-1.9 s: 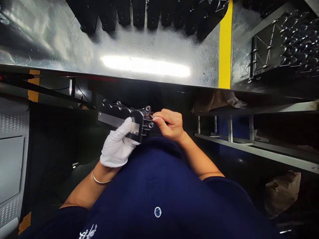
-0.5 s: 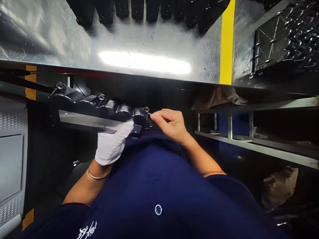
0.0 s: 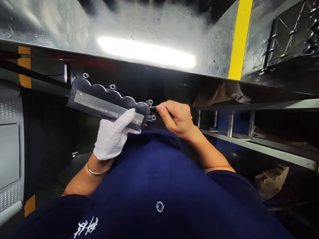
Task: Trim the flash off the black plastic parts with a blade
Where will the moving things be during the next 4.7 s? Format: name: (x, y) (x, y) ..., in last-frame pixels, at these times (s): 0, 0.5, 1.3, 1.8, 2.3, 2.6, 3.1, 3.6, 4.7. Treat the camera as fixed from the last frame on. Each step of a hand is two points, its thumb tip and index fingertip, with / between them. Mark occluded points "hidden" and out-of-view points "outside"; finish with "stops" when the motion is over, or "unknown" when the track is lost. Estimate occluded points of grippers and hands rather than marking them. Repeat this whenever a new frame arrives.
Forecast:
black plastic scalloped housing: (110, 106) (109, 106) (108, 105) (136, 113) (137, 113) (136, 112) (138, 112) (157, 113) (145, 137)
slim metal trimming blade: (168, 112) (169, 113) (169, 116) (181, 107) (181, 104) (179, 106) (185, 106) (183, 115) (165, 114)
left hand: (134, 108)/(130, 102) (135, 108)/(133, 103) (137, 112)/(135, 108) (144, 111)/(146, 115) (144, 114)/(147, 113) (143, 114)/(146, 114) (142, 112)/(146, 113) (137, 104)/(146, 113) (148, 120)/(140, 129)
right hand: (157, 108)/(155, 114) (154, 108)/(155, 116) (153, 116)/(159, 122) (155, 140)/(167, 119) (155, 134)/(169, 120) (155, 136)/(171, 121) (156, 135)/(178, 121) (155, 129)/(153, 100) (152, 110)/(151, 112)

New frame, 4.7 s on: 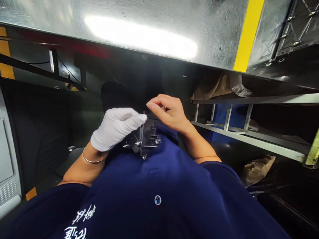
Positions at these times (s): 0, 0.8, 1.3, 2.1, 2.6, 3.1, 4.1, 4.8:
black plastic scalloped housing: (142, 135) (140, 125) (140, 129) (138, 120) (140, 122) (139, 122) (144, 75) (139, 125)
slim metal trimming blade: (164, 110) (162, 118) (164, 123) (163, 120) (166, 112) (165, 118) (193, 70) (185, 101)
left hand: (145, 116)/(137, 126) (135, 105)/(128, 121) (139, 108)/(134, 120) (132, 97)/(120, 119) (133, 97)/(123, 120) (133, 99)/(120, 118) (127, 81)/(126, 86) (135, 113)/(132, 120)
right hand: (150, 106)/(149, 107) (152, 116)/(150, 122) (151, 124)/(158, 133) (148, 123)/(157, 124) (163, 107)/(152, 111) (157, 115)/(153, 122) (174, 46)/(158, 74) (167, 126)/(161, 115)

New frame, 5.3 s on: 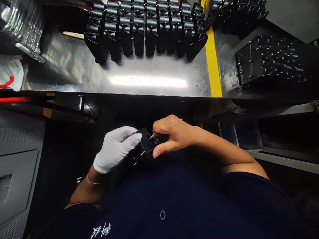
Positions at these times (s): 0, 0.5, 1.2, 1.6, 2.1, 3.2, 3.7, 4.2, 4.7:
black plastic scalloped housing: (143, 145) (143, 144) (145, 144) (146, 146) (144, 142) (144, 140) (144, 140) (143, 137) (137, 129)
slim metal trimming blade: (166, 128) (166, 128) (169, 130) (168, 130) (167, 128) (168, 127) (166, 127) (164, 128) (159, 128)
left hand: (142, 135)/(139, 139) (142, 133)/(139, 138) (145, 135)/(142, 140) (147, 135)/(143, 139) (143, 130)/(140, 135) (143, 125)/(140, 132) (144, 124)/(141, 131) (140, 121)/(138, 131) (133, 122)/(134, 127)
right hand: (154, 160)/(159, 140) (153, 158)/(161, 140) (158, 162)/(171, 142) (157, 163)/(171, 142) (153, 153)/(163, 138) (150, 146)/(162, 135) (150, 144)/(157, 132) (151, 138)/(158, 135) (147, 138)/(143, 119)

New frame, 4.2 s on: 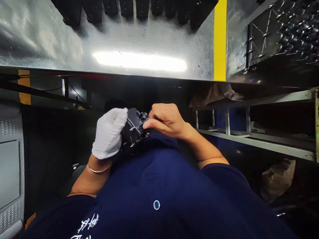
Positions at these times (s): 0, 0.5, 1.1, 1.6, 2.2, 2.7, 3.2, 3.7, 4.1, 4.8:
black plastic scalloped housing: (135, 127) (127, 118) (136, 127) (137, 128) (138, 130) (138, 131) (139, 133) (140, 133) (133, 125) (134, 127)
slim metal trimming blade: (159, 117) (154, 116) (167, 104) (170, 112) (164, 112) (166, 116) (166, 119) (174, 121) (172, 122) (167, 124)
left hand: (130, 108)/(129, 120) (121, 109)/(125, 115) (136, 111)/(131, 123) (140, 114)/(134, 123) (131, 109)/(135, 118) (134, 111)/(135, 120) (136, 113)/(134, 122) (140, 117)/(136, 125) (130, 111)/(125, 122) (135, 111)/(128, 123)
right hand: (144, 128)/(153, 125) (139, 128)/(134, 106) (141, 126)/(153, 114) (161, 124)/(163, 124) (153, 113)/(153, 114) (151, 118)/(154, 120) (152, 123)/(157, 126) (163, 124)/(162, 134) (151, 142)/(148, 126) (145, 143)/(149, 131)

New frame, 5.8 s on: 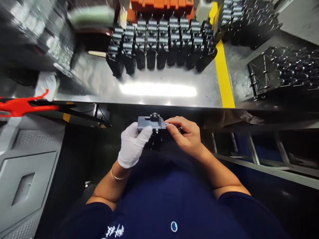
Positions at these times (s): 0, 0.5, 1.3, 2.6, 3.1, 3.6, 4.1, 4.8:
black plastic scalloped housing: (152, 127) (146, 131) (152, 136) (146, 135) (145, 135) (143, 139) (145, 137) (148, 134)
slim metal trimming blade: (180, 129) (177, 130) (176, 137) (178, 136) (175, 136) (184, 137) (189, 147) (173, 142)
left hand: (151, 125)/(150, 126) (156, 135)/(154, 128) (160, 141)/(161, 133) (138, 131)/(146, 133) (136, 130)/(145, 134) (156, 150)/(155, 146) unknown
right hand: (166, 126)/(163, 125) (160, 127)/(157, 125) (158, 132)/(156, 129) (162, 131)/(159, 130) (161, 132)/(157, 133) (167, 134)/(166, 136) (170, 151)/(171, 153) (157, 143)/(162, 146)

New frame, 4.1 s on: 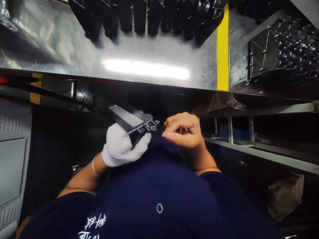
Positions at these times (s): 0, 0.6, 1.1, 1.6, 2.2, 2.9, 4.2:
black plastic scalloped housing: (133, 120) (136, 116) (137, 117) (143, 123) (121, 89) (130, 90) (138, 128)
slim metal trimming blade: (182, 129) (165, 125) (164, 121) (172, 115) (180, 101) (171, 106) (168, 122)
right hand: (162, 135)/(162, 137) (147, 127)/(153, 129) (147, 122)/(159, 128) (159, 112)/(158, 113) (163, 94)/(161, 95) (163, 89)/(159, 97) (161, 121)/(159, 125)

